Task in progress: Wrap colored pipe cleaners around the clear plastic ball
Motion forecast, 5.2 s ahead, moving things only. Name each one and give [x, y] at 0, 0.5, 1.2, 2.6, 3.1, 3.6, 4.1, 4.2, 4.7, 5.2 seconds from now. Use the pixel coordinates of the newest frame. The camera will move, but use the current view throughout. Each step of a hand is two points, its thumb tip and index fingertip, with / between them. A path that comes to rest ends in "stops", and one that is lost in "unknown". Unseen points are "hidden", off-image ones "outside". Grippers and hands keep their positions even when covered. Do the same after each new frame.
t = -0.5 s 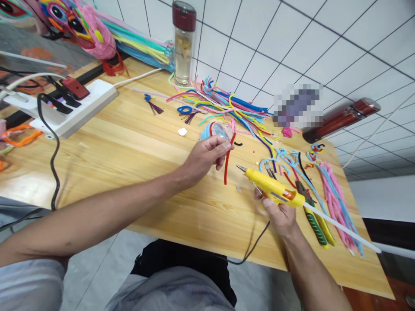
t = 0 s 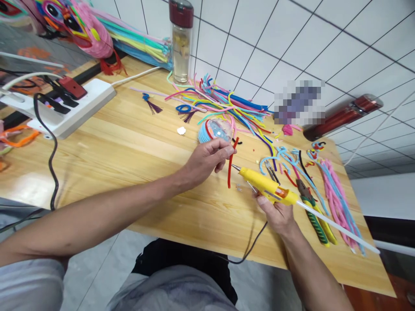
yellow hot glue gun: [267, 186] [266, 186] [266, 186] [227, 170] [128, 139] [114, 129] stops
short red pipe cleaner: [231, 162] [230, 162] [230, 163] outside hidden [234, 139] [258, 149] [257, 149] [247, 150] [268, 137]
left hand: [236, 149]/[230, 156] [237, 149]/[231, 157] [236, 149]/[231, 156] outside unknown
right hand: [255, 195]/[251, 193] [255, 195]/[250, 192] [256, 196]/[252, 195] [223, 187]/[220, 180] [126, 143]/[131, 131] [283, 202]/[280, 204] [263, 165]/[261, 167] [263, 163]/[259, 166] [253, 161]/[250, 163] [277, 151]/[270, 153]

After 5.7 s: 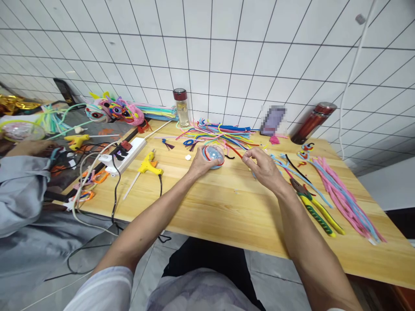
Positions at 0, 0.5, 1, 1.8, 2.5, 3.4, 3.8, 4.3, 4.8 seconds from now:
short red pipe cleaner: [237, 152] [269, 149] [271, 148] [263, 150] [254, 153] [244, 165] [245, 169] stops
clear plastic ball wrapped with blue and red pipe cleaners: [213, 156] [235, 151] [240, 159] [235, 160] [236, 159] [238, 160] [241, 163] stops
left hand: [222, 161]/[208, 147] [242, 166]/[228, 136] [245, 177]/[234, 146] [242, 173]/[228, 149] [243, 172]/[230, 146] [245, 174]/[234, 147] [241, 177]/[240, 148] [233, 163]/[240, 147] [234, 163]/[239, 147]
right hand: [244, 157]/[245, 162] [272, 156]/[273, 162] [271, 154]/[267, 158] [270, 158]/[270, 165] [261, 160]/[263, 167] [258, 172]/[259, 177] [259, 176]/[258, 180] stops

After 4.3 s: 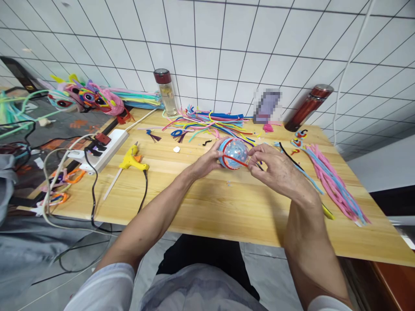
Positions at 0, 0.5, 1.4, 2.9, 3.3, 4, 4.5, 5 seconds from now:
short red pipe cleaner: [236, 161] [236, 160] [236, 159] [235, 155] [237, 151] [234, 150] [235, 149] [236, 147]
left hand: [224, 154]/[231, 136] [225, 154]/[231, 136] [228, 150]/[236, 140] [222, 149]/[233, 146] [219, 145]/[229, 143] [220, 147]/[228, 144] [219, 146]/[229, 142] [217, 144]/[227, 143]
right hand: [252, 166]/[251, 170] [253, 166]/[251, 169] [252, 164]/[251, 168] [243, 161]/[245, 163] [248, 155]/[248, 157] [251, 156]/[246, 158] [247, 154]/[245, 155] [242, 149]/[245, 151]

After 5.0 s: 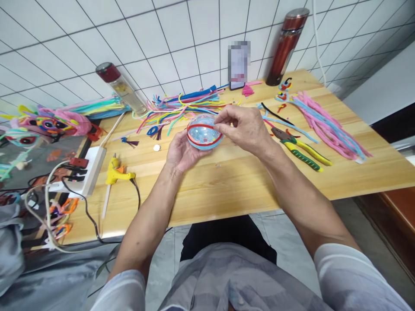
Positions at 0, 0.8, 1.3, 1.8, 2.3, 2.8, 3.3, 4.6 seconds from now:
short red pipe cleaner: [204, 125] [201, 124] [201, 122] [199, 120] [198, 120] [197, 121] [195, 121] [191, 128]
clear plastic ball wrapped with blue and red pipe cleaners: [204, 132] [205, 131] [204, 130] [202, 128] [201, 128] [200, 128] [199, 128] [189, 122]
left hand: [189, 129]/[201, 123] [186, 126]/[201, 123] [185, 125]/[199, 122] [182, 125]/[197, 121] [181, 125]/[195, 122] [181, 125]/[196, 122] [181, 125]/[195, 122] [171, 126]/[175, 111]
right hand: [209, 125]/[215, 127] [204, 126]/[216, 124] [208, 126]/[216, 121] [206, 125]/[214, 116] [205, 124]/[212, 116] [207, 124]/[212, 118] [207, 125]/[213, 117] [205, 122]/[208, 113]

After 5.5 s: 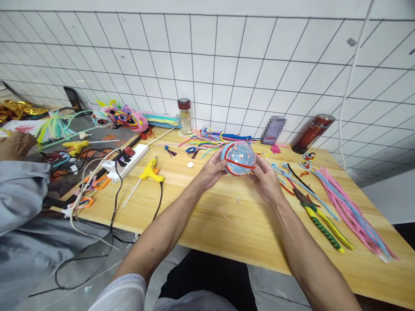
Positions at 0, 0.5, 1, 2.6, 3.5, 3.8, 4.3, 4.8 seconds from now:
short red pipe cleaner: [238, 165] [235, 164] [230, 172] [237, 166] stops
clear plastic ball wrapped with blue and red pipe cleaners: [238, 159] [235, 160] [234, 164] stops
left hand: [227, 160]/[230, 147] [224, 155]/[230, 149] [220, 160]/[227, 154] unknown
right hand: [252, 164]/[250, 153] [249, 165]/[248, 154] [247, 175]/[252, 157] [247, 166]/[245, 155] [244, 167]/[244, 158] stops

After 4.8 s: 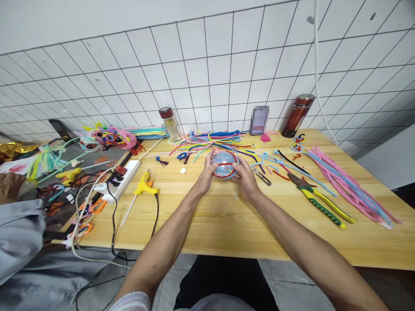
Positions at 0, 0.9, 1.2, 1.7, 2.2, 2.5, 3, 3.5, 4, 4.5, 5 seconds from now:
left hand: [217, 162]/[216, 150] [216, 163]/[217, 152] [220, 163]/[217, 152] [221, 164]/[216, 154] [221, 163]/[215, 154] [220, 163]/[215, 154] [224, 167]/[217, 158] [225, 168]/[218, 159] [216, 166]/[219, 158] stops

